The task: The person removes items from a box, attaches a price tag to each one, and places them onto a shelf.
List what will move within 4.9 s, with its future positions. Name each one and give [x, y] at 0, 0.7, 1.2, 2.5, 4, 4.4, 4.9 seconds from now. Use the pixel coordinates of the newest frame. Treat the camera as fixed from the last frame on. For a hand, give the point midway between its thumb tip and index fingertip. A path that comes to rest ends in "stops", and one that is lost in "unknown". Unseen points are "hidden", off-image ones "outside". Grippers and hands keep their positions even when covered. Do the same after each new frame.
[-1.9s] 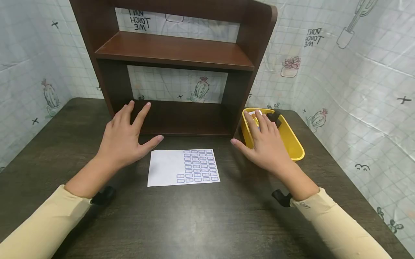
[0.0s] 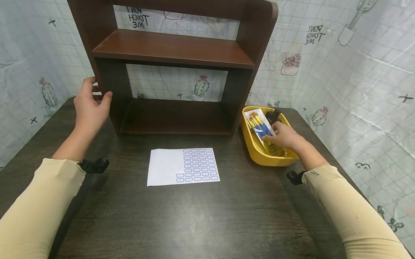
pack of blue artist paintbrushes: [263, 132] [263, 132] [264, 133] [265, 125] [253, 114] [232, 133] [223, 144]
left hand: [114, 85] [114, 86] [114, 87] [114, 88] [184, 148] [184, 151] [183, 154]
right hand: [274, 134] [275, 135] [274, 134] [273, 128] [254, 118] [237, 135] [230, 145]

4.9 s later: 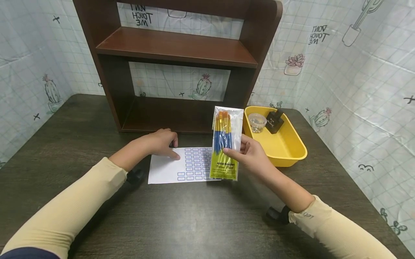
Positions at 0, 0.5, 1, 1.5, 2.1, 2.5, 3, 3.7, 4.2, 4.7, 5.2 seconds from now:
pack of blue artist paintbrushes: [226, 143] [224, 145] [221, 152] [218, 160] [219, 167] stops
white sheet of blue-bordered labels: [185, 165] [184, 165] [183, 163] [173, 154] [167, 134] [171, 131] [177, 132] [190, 132] [201, 111] [200, 103] [190, 104]
small blue-bordered price sticker: [181, 174] [182, 174] [184, 173] [174, 164] [168, 144] [173, 142] [177, 144] [190, 146] [199, 126] [197, 119] [191, 120]
left hand: [185, 153] [184, 153] [184, 151] [175, 137] [164, 117] [166, 114] [170, 114] [182, 114] [180, 117] [204, 128] [202, 120]
right hand: [232, 145] [230, 146] [227, 153] [223, 160] [224, 166] [226, 171] [231, 170] [226, 137] [236, 124] [234, 120] [241, 117]

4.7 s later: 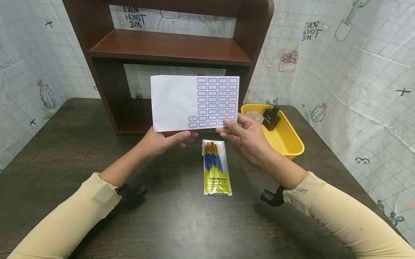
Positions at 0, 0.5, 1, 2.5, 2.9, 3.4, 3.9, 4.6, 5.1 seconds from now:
white sheet of blue-bordered labels: [195, 103] [185, 103] [190, 110] [184, 116] [174, 96] [170, 138] [170, 160] [169, 170] [169, 170]
small blue-bordered price sticker: [193, 119] [186, 119] [197, 126] [201, 132] [205, 129] [218, 130] [217, 138] [217, 140] [217, 147]
left hand: [200, 127] [198, 120] [204, 125] [202, 133] [184, 119] [167, 143] [160, 160] [156, 166] [193, 153]
right hand: [230, 119] [236, 115] [213, 126] [213, 133] [218, 132] [230, 133] [229, 140] [229, 144] [228, 148]

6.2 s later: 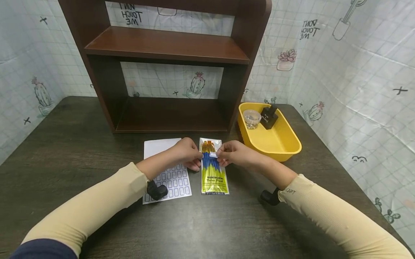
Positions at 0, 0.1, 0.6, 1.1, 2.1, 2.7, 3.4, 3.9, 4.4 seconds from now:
pack of blue artist paintbrushes: [213, 165] [214, 166] [213, 165] [213, 165] [212, 165] [194, 140] [189, 115] [189, 98] [196, 73]
small blue-bordered price sticker: [213, 155] [213, 155] [212, 158] [212, 157] [210, 156] [196, 132] [189, 108] [190, 91] [196, 64]
left hand: [210, 158] [209, 159] [207, 160] [207, 160] [208, 157] [190, 129] [183, 108] [158, 87] [102, 74]
right hand: [224, 157] [223, 157] [223, 159] [223, 159] [220, 157] [209, 150] [207, 143] [210, 127] [215, 101]

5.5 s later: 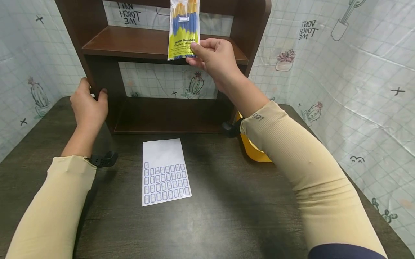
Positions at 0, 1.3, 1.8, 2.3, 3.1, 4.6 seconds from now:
pack of blue artist paintbrushes: [184, 23] [179, 42] stops
small blue-bordered price sticker: [184, 19] [181, 37] stops
right hand: [199, 47] [197, 45] [205, 51] [228, 81] [277, 98] [278, 115]

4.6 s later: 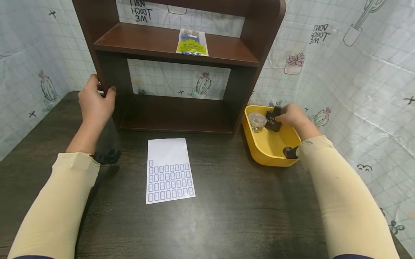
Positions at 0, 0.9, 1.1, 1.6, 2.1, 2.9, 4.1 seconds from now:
black perfume bottle: [274, 120] [274, 100] [270, 100] [246, 122] [221, 150] [212, 158] [212, 159]
left hand: [118, 84] [117, 84] [117, 84] [117, 84] [117, 84] [117, 84] [155, 137]
right hand: [285, 118] [289, 96] [286, 97] [260, 119] [234, 146] [226, 156] [226, 157]

